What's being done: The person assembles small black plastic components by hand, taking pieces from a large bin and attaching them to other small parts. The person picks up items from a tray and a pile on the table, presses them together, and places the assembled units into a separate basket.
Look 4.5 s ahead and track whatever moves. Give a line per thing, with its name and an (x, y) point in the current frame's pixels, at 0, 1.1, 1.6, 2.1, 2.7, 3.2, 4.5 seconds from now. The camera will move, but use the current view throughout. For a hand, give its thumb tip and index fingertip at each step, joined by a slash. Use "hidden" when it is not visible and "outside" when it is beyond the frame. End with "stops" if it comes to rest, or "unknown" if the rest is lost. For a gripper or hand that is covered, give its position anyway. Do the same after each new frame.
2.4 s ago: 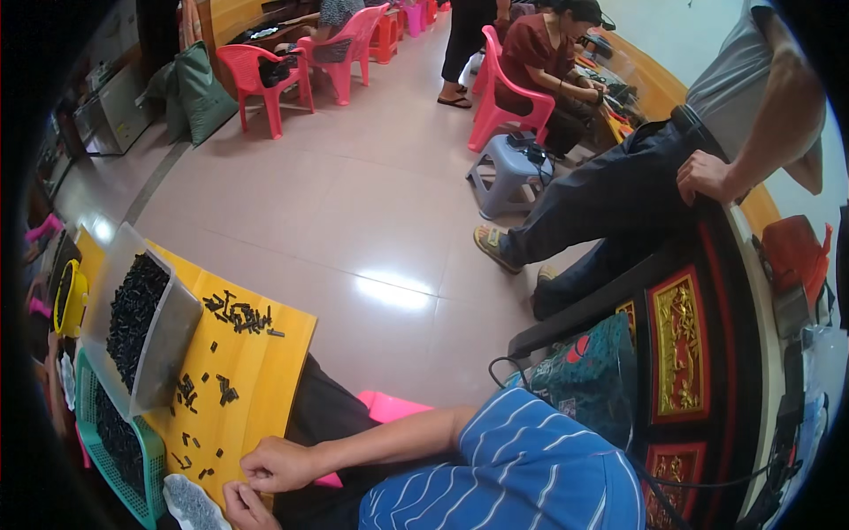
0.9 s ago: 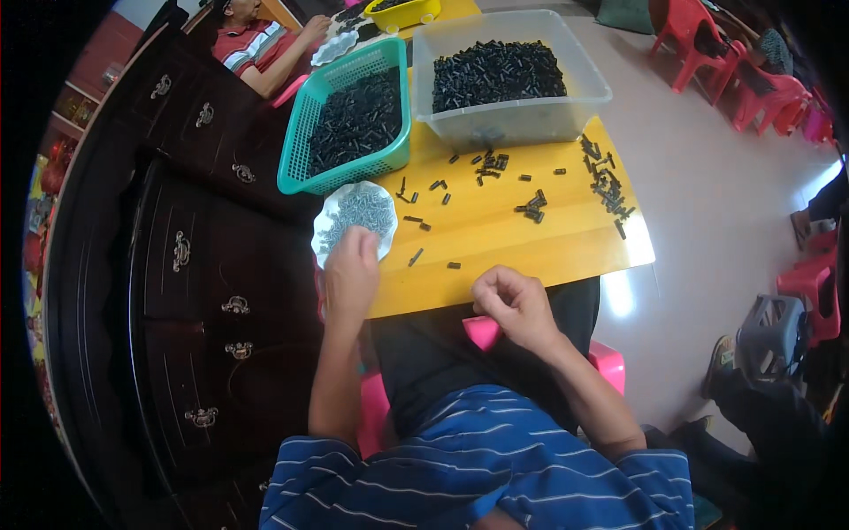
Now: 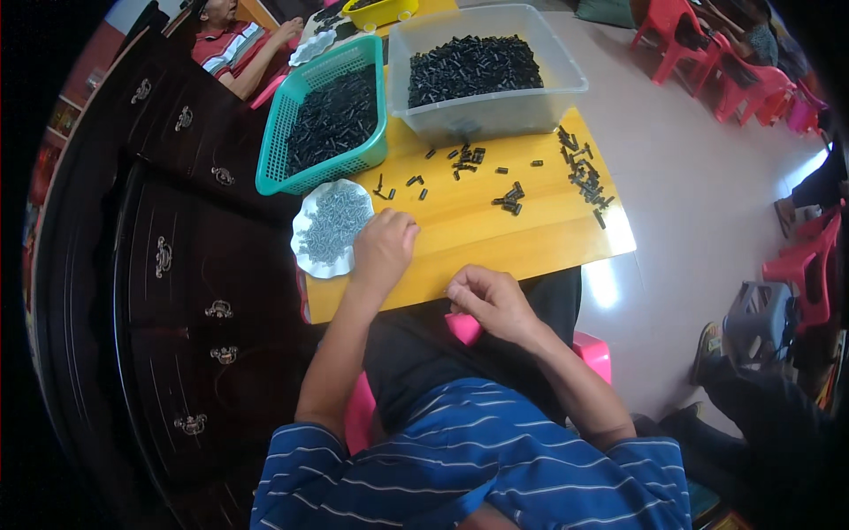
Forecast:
small black plastic sleeve: hidden (453, 286) (455, 278) (457, 272) (462, 260) stops
left hand: (415, 227)/(409, 226) (446, 281)/(448, 272) (443, 279)/(444, 273) (447, 270)/(448, 259) (455, 176)/(448, 166) (446, 175)/(442, 173) (453, 255)/(455, 248)
right hand: (452, 288)/(454, 292) (459, 274)/(455, 287) (464, 266)/(457, 270) (468, 260)/(462, 268) (477, 249)/(468, 253) (475, 249)/(465, 253) (473, 256)/(463, 258)

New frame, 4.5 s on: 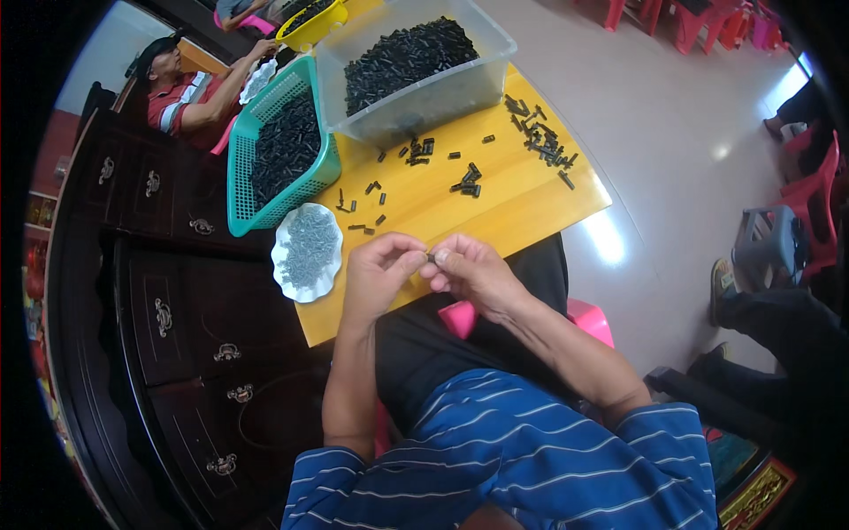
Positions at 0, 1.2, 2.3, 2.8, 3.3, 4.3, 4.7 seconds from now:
small black plastic sleeve: hidden hidden hidden (443, 203) (444, 244) (453, 242) (452, 241)
left hand: (420, 252)/(420, 245) (432, 262)/(429, 240) (439, 200)/(437, 181) (436, 206)/(433, 199) (415, 244)/(414, 228) (323, 275)/(323, 269) (332, 281)/(327, 274)
right hand: (440, 249)/(431, 253) (438, 244)/(430, 253) (444, 245)/(436, 244) (451, 236)/(445, 234) (453, 236)/(452, 236) (463, 234)/(454, 233) (462, 233)/(454, 233)

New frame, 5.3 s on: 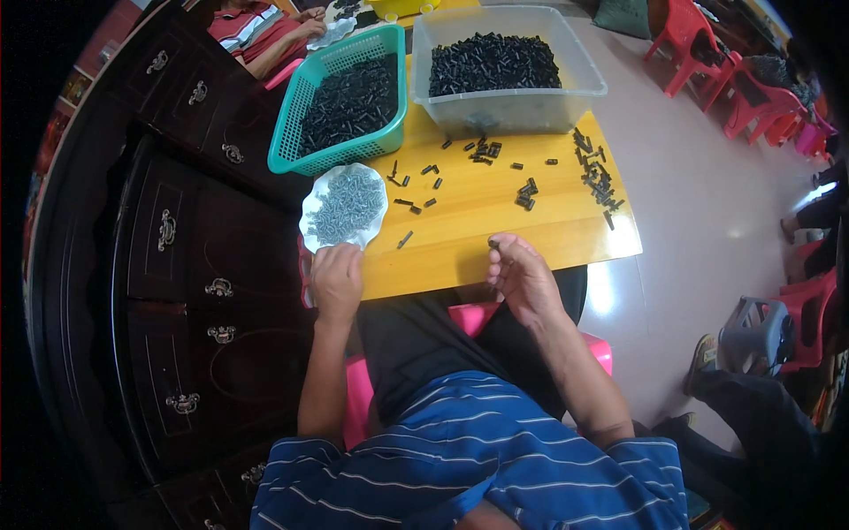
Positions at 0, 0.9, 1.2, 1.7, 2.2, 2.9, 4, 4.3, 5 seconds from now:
small black plastic sleeve: (494, 244) (466, 265) (470, 263) (471, 258) (448, 264) (463, 257) (457, 260) (458, 257) (471, 256)
left hand: (356, 251)/(355, 246) (444, 256)/(450, 251) (453, 257)/(458, 253) (455, 252)/(459, 251) (438, 250)/(441, 250) (450, 255)/(451, 252) (454, 262)/(457, 254) (455, 258)/(456, 254) (452, 255)/(453, 251)
right hand: (504, 241)/(496, 237) (478, 261)/(469, 258) (480, 259)/(472, 257) (483, 253)/(476, 257) (461, 263)/(455, 256) (477, 246)/(469, 250) (470, 250)/(463, 256) stops

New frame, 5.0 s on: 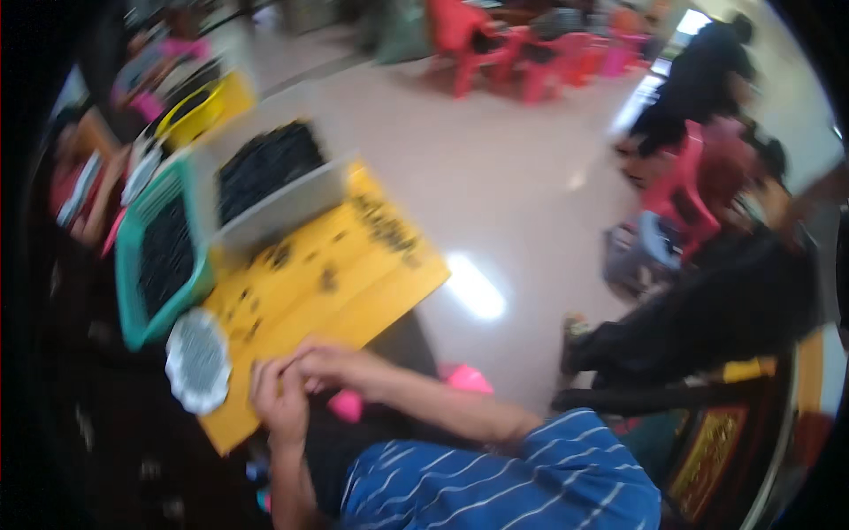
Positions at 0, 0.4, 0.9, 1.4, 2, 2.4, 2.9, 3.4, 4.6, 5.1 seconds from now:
left hand: (292, 362)/(291, 359) (277, 340)/(273, 331) (287, 269)/(288, 258) (294, 269)/(293, 267) (275, 331)/(277, 327) (290, 348)/(289, 344) (287, 346)/(286, 344) (290, 357)/(288, 354) (322, 351)/(310, 338) (319, 352)/(311, 339)
right hand: (306, 356)/(299, 356) (320, 345)/(314, 345) (315, 341)/(308, 342) (313, 337)/(308, 340) (311, 338)/(307, 340) (309, 341)/(311, 345) (308, 342)/(310, 344) (304, 348)/(303, 356) (326, 334)/(311, 343) (326, 334)/(311, 342)

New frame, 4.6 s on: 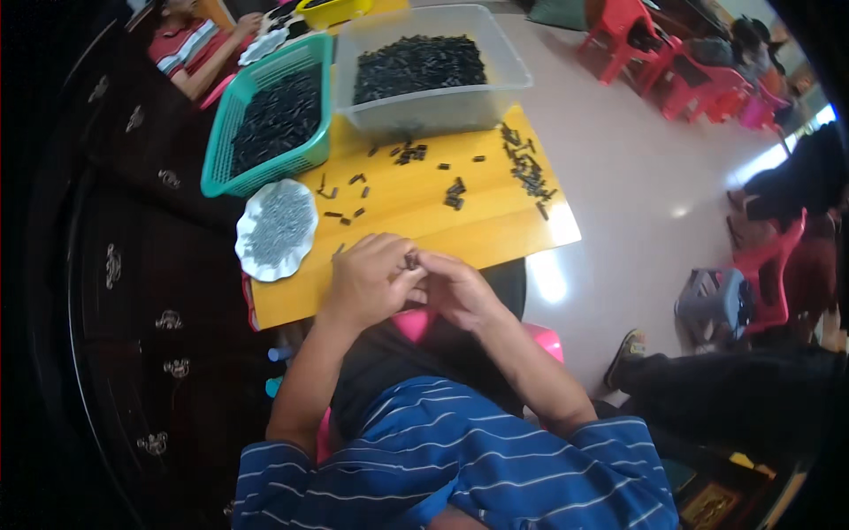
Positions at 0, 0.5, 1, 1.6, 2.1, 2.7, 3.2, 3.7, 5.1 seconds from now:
left hand: (413, 267)/(406, 249) (410, 266)/(408, 250) (404, 268)/(406, 245) (407, 276)/(408, 253) (353, 263)/(352, 255) (318, 206)/(315, 191) (332, 195)/(331, 182) (350, 182)/(353, 174) (385, 267)/(382, 249)
right hand: (423, 251)/(402, 255) (423, 251)/(402, 254) (417, 254)/(401, 262) (416, 258)/(399, 267) (402, 270)/(390, 277) (401, 271)/(393, 272) (402, 270)/(391, 271) (402, 270)/(392, 270) (409, 263)/(397, 274)

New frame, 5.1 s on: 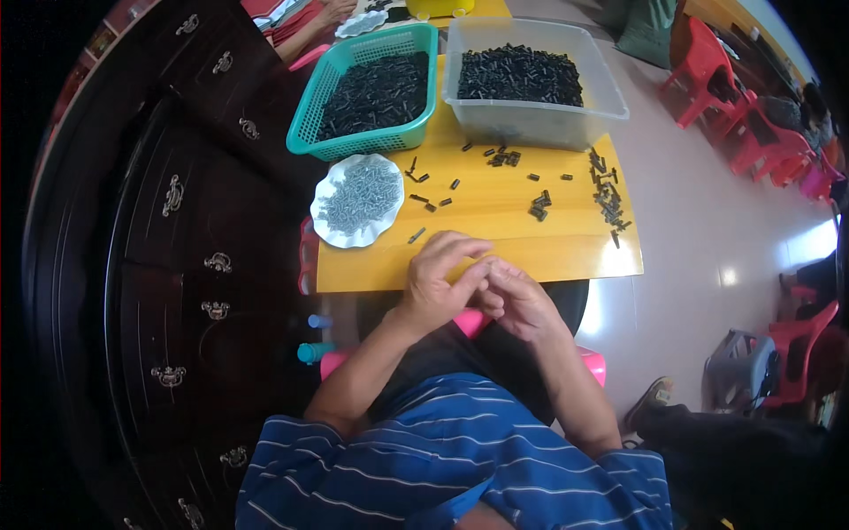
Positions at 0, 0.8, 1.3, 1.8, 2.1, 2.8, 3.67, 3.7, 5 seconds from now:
small black plastic sleeve: hidden (458, 258) (459, 257) (458, 258) (456, 257) (447, 266) hidden hidden (470, 281)
left hand: (474, 258)/(476, 240) (361, 244)/(357, 228) (357, 247)/(355, 231) (354, 246)/(355, 234) (355, 245)/(358, 237) (361, 243)/(361, 235) (434, 282)/(431, 271) (445, 279)/(442, 266) (454, 281)/(453, 264)
right hand: (498, 259)/(482, 267) (480, 254)/(472, 261) (478, 254)/(472, 261) (477, 253)/(471, 261) (476, 253)/(470, 261) (465, 266)/(460, 268) (450, 282)/(441, 285) (464, 278)/(455, 280) (482, 273)/(476, 270)

